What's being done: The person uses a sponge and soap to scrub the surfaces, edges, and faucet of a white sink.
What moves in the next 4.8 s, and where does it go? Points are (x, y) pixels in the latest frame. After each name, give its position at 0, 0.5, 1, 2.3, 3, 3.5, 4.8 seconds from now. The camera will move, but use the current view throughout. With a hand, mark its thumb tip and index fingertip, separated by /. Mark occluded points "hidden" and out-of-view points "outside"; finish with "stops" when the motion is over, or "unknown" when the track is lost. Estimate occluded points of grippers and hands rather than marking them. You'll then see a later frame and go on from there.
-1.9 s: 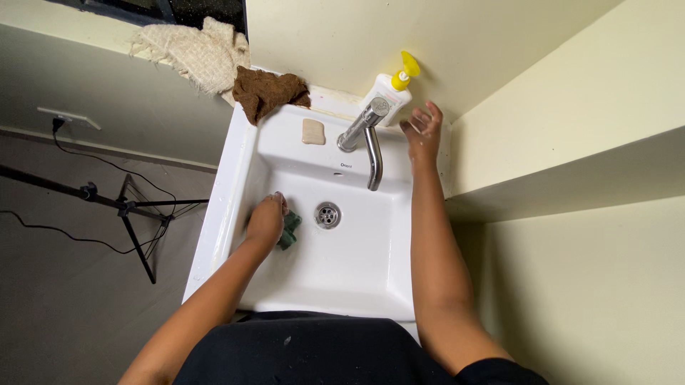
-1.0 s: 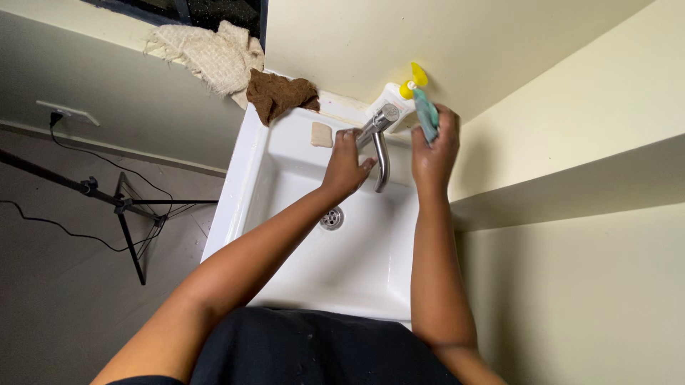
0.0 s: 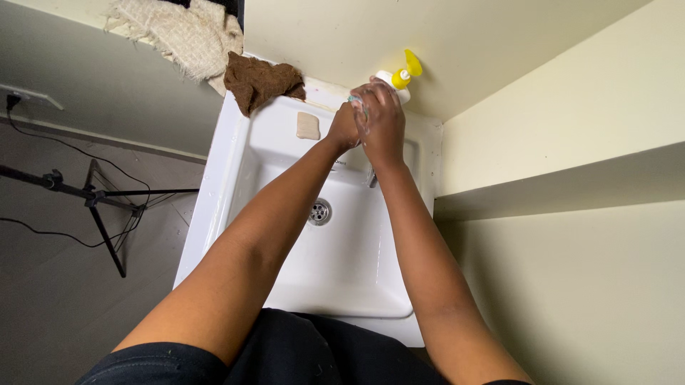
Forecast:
green scouring sponge: (358, 103) (360, 97) (358, 87) (330, 148) (357, 119) (344, 138) (352, 143)
left hand: (380, 119)/(375, 115) (377, 123)/(370, 120) (374, 124)/(365, 118) (334, 133)/(324, 138) (356, 123)/(355, 119) (359, 118)/(353, 116) (356, 118)/(353, 119)
right hand: (359, 102)/(356, 87) (371, 83)/(363, 85) (350, 71)/(362, 89) (380, 120)/(389, 123) (353, 131)/(371, 118) (351, 133)/(372, 118) (357, 132)/(374, 118)

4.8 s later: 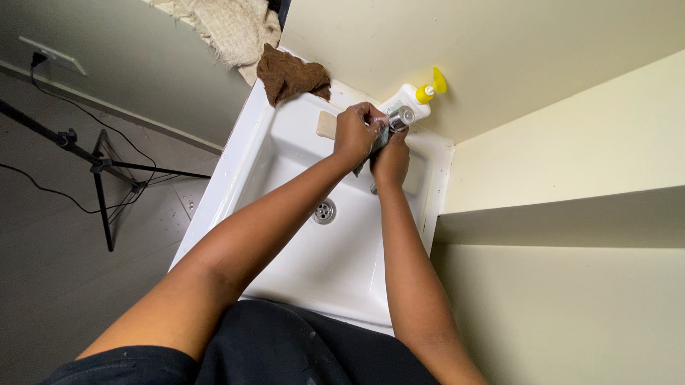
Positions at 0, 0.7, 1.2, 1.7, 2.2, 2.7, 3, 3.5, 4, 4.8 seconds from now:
green scouring sponge: (374, 145) (353, 161) (379, 169) (390, 155) (401, 135) (387, 142) (387, 162) (374, 113) (405, 99) (460, 118)
left hand: (381, 121)/(378, 122) (372, 132)/(373, 128) (383, 148)/(384, 144) (387, 135)/(385, 122) (378, 133)/(380, 122) (378, 136)/(375, 129) (373, 133)/(374, 120) (377, 139)/(373, 129) stops
right hand: (378, 136)/(397, 125) (375, 152)/(397, 130) (399, 152)/(407, 147) (402, 127)/(401, 122) (395, 98)/(390, 96) (375, 90)/(386, 94) (375, 145)/(393, 128) (377, 102)/(368, 98) (392, 91)/(404, 95) (449, 119)/(450, 104)

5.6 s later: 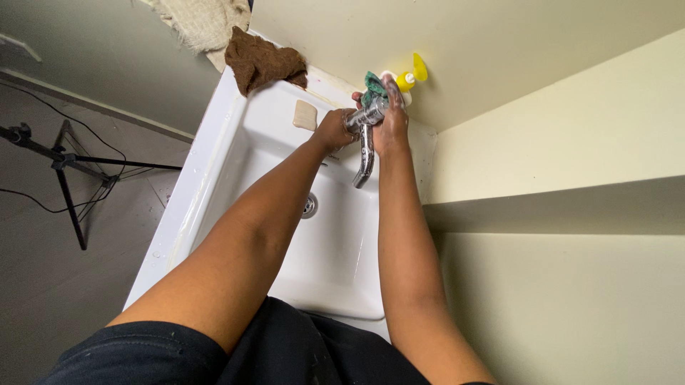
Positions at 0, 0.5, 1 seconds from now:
green scouring sponge: (374, 91) (367, 116) (360, 103)
right hand: (385, 82)/(381, 78) (354, 113)/(368, 105) (373, 79)/(377, 93)

